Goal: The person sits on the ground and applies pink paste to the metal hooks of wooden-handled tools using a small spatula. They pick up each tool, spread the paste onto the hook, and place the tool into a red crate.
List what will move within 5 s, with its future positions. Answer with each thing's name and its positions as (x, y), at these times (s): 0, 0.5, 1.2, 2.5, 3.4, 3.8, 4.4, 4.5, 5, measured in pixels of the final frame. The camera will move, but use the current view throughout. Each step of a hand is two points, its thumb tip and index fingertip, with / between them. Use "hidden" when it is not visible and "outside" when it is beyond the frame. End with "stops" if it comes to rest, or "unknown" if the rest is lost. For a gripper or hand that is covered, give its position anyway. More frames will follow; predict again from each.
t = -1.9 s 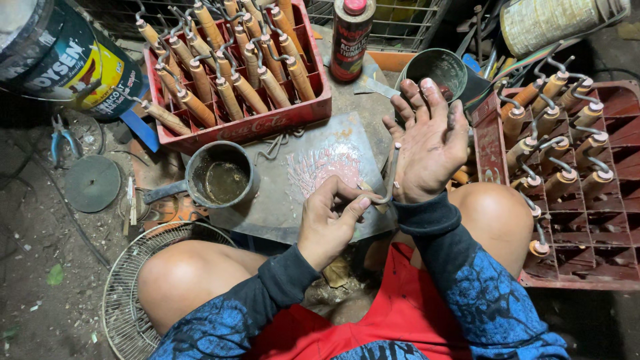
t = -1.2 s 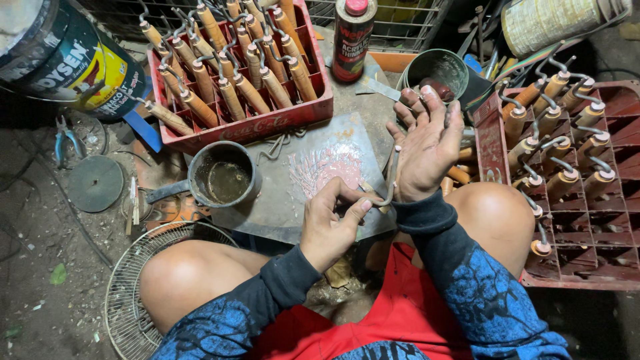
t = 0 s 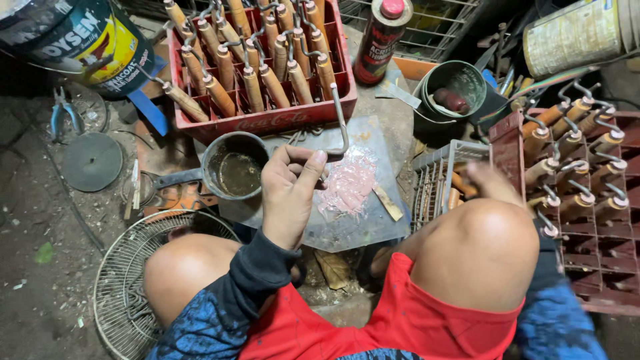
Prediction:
bent metal hook: (345, 141) (348, 145) (349, 150) (342, 137) (330, 124) (353, 127) (355, 135) (353, 138) (406, 112)
wooden tool handle: hidden hidden hidden (398, 75) (386, 109) (337, 119) (335, 130) (329, 130) (281, 136)
left hand: (322, 156)/(317, 159) (324, 161)/(320, 163) (325, 163)/(319, 165) (319, 152)/(312, 157) (309, 140)/(303, 145) (329, 152)/(325, 153) (326, 135)/(339, 126) (322, 132)/(334, 119) (288, 151)/(280, 127)
right hand: (468, 163)/(458, 156) (438, 176)/(443, 165) (479, 171)/(492, 144) (385, 78)/(396, 50) (381, 140)/(381, 89) (345, 141)/(323, 138) (370, 141)/(349, 160) (366, 147)/(342, 166) (412, 128)/(392, 141)

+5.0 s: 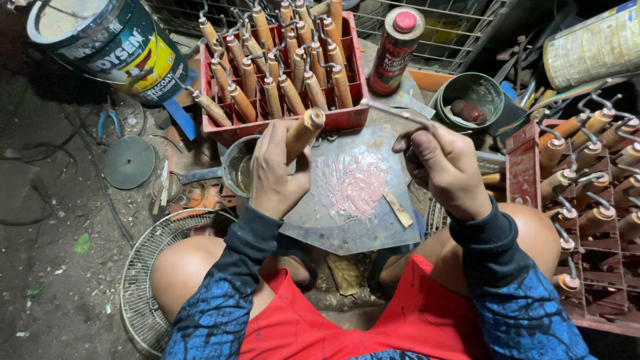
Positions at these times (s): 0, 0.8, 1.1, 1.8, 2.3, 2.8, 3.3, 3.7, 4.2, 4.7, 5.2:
bent metal hook: (412, 119) (378, 154) (378, 154) (367, 160) (362, 165) (368, 155) (364, 185) (365, 182) (382, 158) (381, 156) (360, 183)
wooden tool handle: (298, 138) (296, 151) (295, 150) (311, 157) (316, 173) (323, 174) (335, 209) (334, 204) (325, 193) (323, 192) (328, 193)
left hand: (303, 153)/(297, 129) (287, 162)/(300, 141) (284, 158)/(297, 139) (294, 165)/(312, 143) (310, 189)/(320, 158) (344, 184)/(333, 159) (353, 227)/(342, 226) (357, 214)/(347, 219) (338, 204)/(336, 189) (331, 202)/(330, 185) (339, 203)/(334, 190)
right hand: (417, 133)/(399, 145) (389, 167)/(383, 178) (389, 167)/(383, 176) (364, 176)/(368, 182) (378, 183)/(368, 183) (363, 174)/(376, 166) (375, 206)/(376, 187) (368, 193)/(379, 189) (397, 160)/(413, 164) (395, 159)/(410, 163) (366, 196)/(376, 193)

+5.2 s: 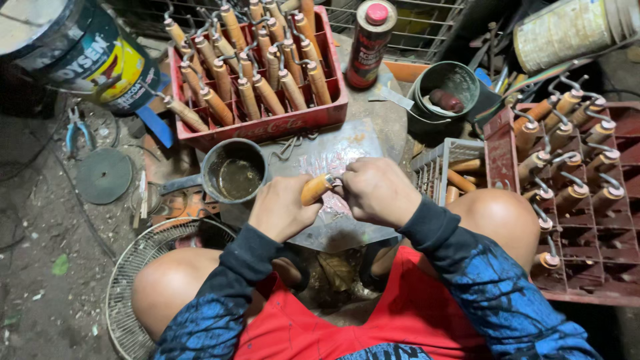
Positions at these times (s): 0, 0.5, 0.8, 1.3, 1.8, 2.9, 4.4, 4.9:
bent metal hook: (338, 181) (343, 164) (399, 125) (361, 163) (357, 195) (353, 200) (355, 195) (360, 201)
wooden tool handle: (308, 193) (307, 178) (271, 175) (287, 171) (302, 169) (312, 177) stops
left hand: (319, 202)/(313, 190) (306, 189)/(301, 171) (281, 181)/(268, 172) (295, 180)/(281, 174) (311, 176)/(298, 173) (321, 187)/(307, 180) stops
right hand: (345, 194)/(354, 190) (339, 180)/(361, 182) (402, 141)/(422, 148) (372, 166)/(385, 166) (369, 202)/(375, 204) (364, 199)/(370, 197) (353, 209)/(361, 209) (371, 194)/(380, 195)

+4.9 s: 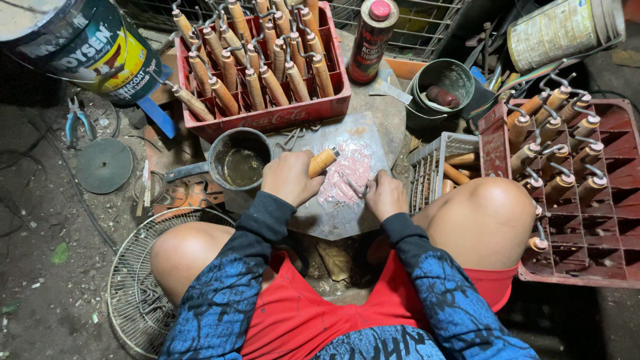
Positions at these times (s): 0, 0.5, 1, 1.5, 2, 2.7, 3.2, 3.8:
bent metal hook: (360, 191) (361, 188) (359, 189) (357, 187) (370, 166) (370, 163) (359, 194) (356, 190)
right hand: (371, 184)/(380, 185) (371, 193)/(371, 196) (352, 202)/(359, 209) (369, 183)/(371, 186) (383, 174)/(385, 172) (379, 179)/(381, 175) (374, 181)/(381, 186) (356, 203)/(355, 207)

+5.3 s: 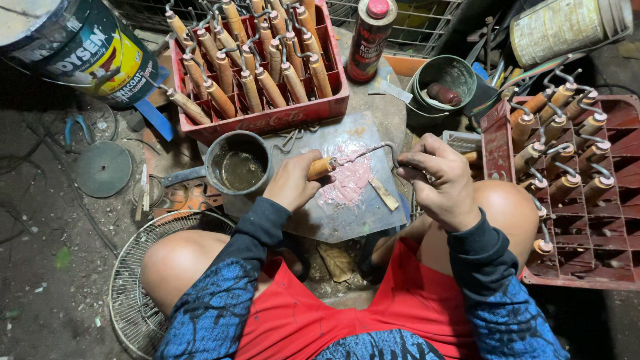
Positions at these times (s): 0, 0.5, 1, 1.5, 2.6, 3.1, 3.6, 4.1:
bent metal hook: (375, 149) (374, 150) (373, 162) (379, 160) (371, 171) (367, 181) (361, 197) (361, 188)
wooden tool handle: (313, 171) (314, 173) (298, 165) (302, 160) (307, 179) (321, 190) (327, 203) (322, 192)
left hand: (327, 179)/(320, 161) (331, 182)/(322, 168) (306, 172)/(313, 157) (313, 167)/(318, 147) (322, 192)/(320, 170) (337, 202)/(328, 185) (347, 218)/(341, 204) (327, 204)/(324, 185)
right hand: (405, 171)/(402, 160) (400, 173)/(399, 162) (393, 183)/(392, 171) (387, 182)/(394, 185) (373, 188)/(384, 195) (369, 193)/(375, 196) (362, 206)/(372, 206) (360, 203)/(367, 207)

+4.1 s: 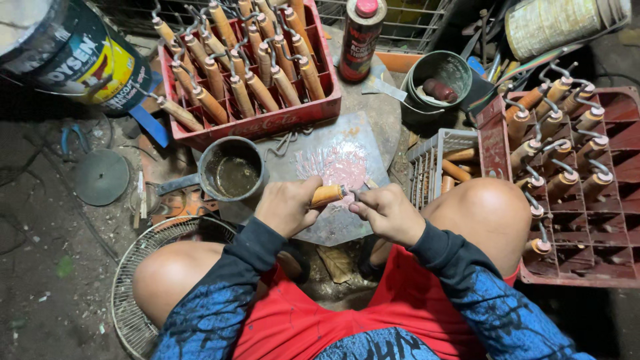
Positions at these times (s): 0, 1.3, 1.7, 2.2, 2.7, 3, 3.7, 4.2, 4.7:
bent metal hook: (353, 192) (368, 175) (368, 174) (378, 170) (372, 176) (371, 176) (369, 183) (369, 183) (363, 192)
wooden tool handle: (314, 197) (303, 180) (300, 186) (298, 194) (299, 198) (300, 200) (301, 203) (304, 200) (316, 205)
left hand: (319, 209)/(316, 190) (316, 195)/(314, 170) (310, 197)/(304, 168) (316, 205)/(314, 190) (318, 212)/(319, 204) (321, 214)/(320, 207) (321, 218)/(319, 208) (313, 214)/(306, 192) (327, 220)/(315, 202)
right hand: (352, 207)/(360, 210) (374, 189)/(386, 201) (375, 189)/(385, 201) (391, 183)/(402, 195) (383, 191)/(398, 204) (381, 190)/(397, 203) (380, 196)/(389, 206) (379, 195)/(390, 212) (365, 206)/(375, 215)

